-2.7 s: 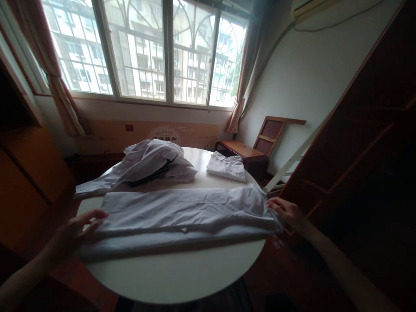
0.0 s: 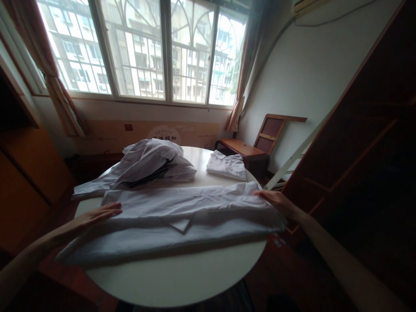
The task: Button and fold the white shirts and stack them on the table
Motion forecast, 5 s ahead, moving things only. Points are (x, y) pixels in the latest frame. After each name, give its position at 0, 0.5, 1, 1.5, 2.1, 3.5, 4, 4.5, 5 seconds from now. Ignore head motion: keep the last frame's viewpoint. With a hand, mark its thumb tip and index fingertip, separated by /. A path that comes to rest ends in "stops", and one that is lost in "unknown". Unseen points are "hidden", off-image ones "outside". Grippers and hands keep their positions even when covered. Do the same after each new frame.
white button-up shirt: (183, 221) (182, 220) (184, 217) (185, 218) (185, 220) (184, 218) (188, 215) (213, 215) (216, 216)
left hand: (108, 209)/(120, 209) (121, 202)/(124, 193) (168, 186)/(170, 178) (172, 202)/(172, 192) (132, 202)/(124, 192) (106, 207)/(109, 206) unknown
right hand: (259, 195)/(254, 195) (250, 180)/(252, 185) (219, 170)/(217, 171) (197, 200)/(198, 191) (245, 196)/(245, 189) (192, 189)/(191, 179) (153, 221)/(156, 206) (170, 201)/(167, 202) (202, 193)/(196, 201)

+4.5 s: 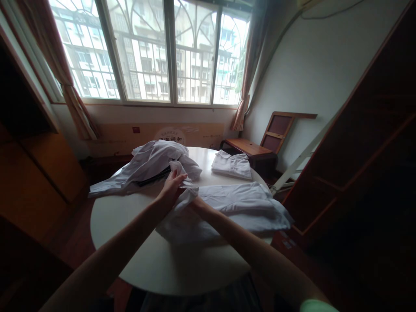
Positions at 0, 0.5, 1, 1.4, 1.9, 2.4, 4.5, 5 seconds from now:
left hand: (190, 176)/(186, 172) (207, 201)/(205, 186) (160, 235)/(175, 206) (164, 236)/(181, 217) (171, 190)/(172, 186) (179, 184)/(175, 191) (216, 227)/(220, 212) (232, 231)/(231, 213)
right hand: (177, 198)/(174, 199) (207, 191)/(201, 199) (206, 199)/(206, 197) (211, 200)/(211, 196) (216, 196)/(219, 190) (218, 204)/(220, 196) (256, 197)/(265, 193) (261, 198)/(264, 200)

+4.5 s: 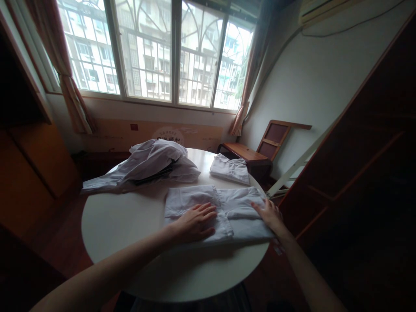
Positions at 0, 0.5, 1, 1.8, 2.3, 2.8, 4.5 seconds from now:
white button-up shirt: (219, 214) (222, 214) (219, 210) (196, 217) (199, 214) (199, 215) (196, 207)
left hand: (215, 232)/(219, 216) (230, 236)/(230, 218) (230, 236)/(227, 222) (207, 255)/(219, 259) (180, 244)/(179, 248) (172, 235)/(167, 249) (178, 192)/(181, 187)
right hand: (253, 203)/(263, 199) (260, 204)/(262, 206) (226, 179)/(230, 179) (210, 193)/(211, 190) (229, 230)/(230, 230) (229, 240)/(226, 240) unknown

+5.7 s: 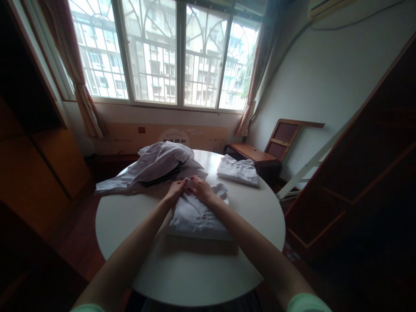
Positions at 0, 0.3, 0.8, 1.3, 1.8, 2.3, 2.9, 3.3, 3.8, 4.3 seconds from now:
white button-up shirt: (202, 213) (204, 211) (204, 211) (208, 216) (207, 221) stops
right hand: (188, 187)/(190, 180) (220, 173)/(220, 179) (222, 186)/(225, 190) (220, 188)/(223, 192) (222, 192)/(223, 189) (221, 193)/(221, 192) (221, 191)/(220, 193) (222, 189)/(226, 185) (207, 210)/(204, 197) (207, 210)/(205, 197)

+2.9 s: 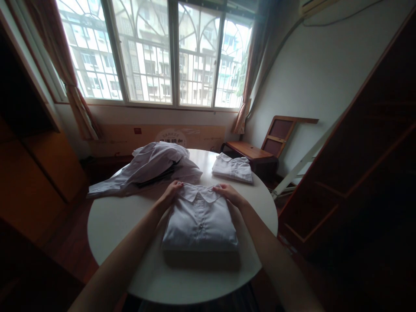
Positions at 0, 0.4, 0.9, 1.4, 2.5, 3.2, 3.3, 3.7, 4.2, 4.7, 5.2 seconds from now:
white button-up shirt: (201, 218) (203, 218) (203, 220) (202, 218) (203, 218) (203, 219) (203, 219) (203, 220) (202, 218) (205, 229) (215, 213)
left hand: (184, 185)/(182, 187) (185, 187)/(182, 183) (193, 207)/(195, 203) (178, 223)/(173, 229) (176, 233)/(171, 240) (180, 215)/(175, 220) (178, 216)/(175, 221) (200, 219)/(198, 201) (177, 214)/(172, 203) (185, 227)/(189, 217) (198, 214)/(201, 209)
right hand: (213, 189)/(213, 191) (215, 188)/(219, 183) (199, 209)/(197, 196) (199, 209)/(197, 196) unknown

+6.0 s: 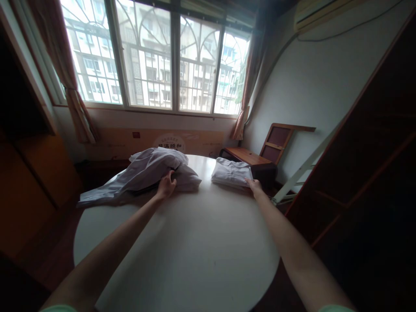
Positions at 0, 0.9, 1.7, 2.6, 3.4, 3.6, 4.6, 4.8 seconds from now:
white button-up shirt: (144, 171) (168, 164) (177, 209) (195, 222) (191, 227) (190, 229) (192, 245) (194, 263)
left hand: (175, 179)/(175, 172) (210, 180)/(210, 181) (175, 180)/(177, 185) (138, 210)/(138, 210) (135, 218)/(144, 210) (125, 217)/(130, 217) unknown

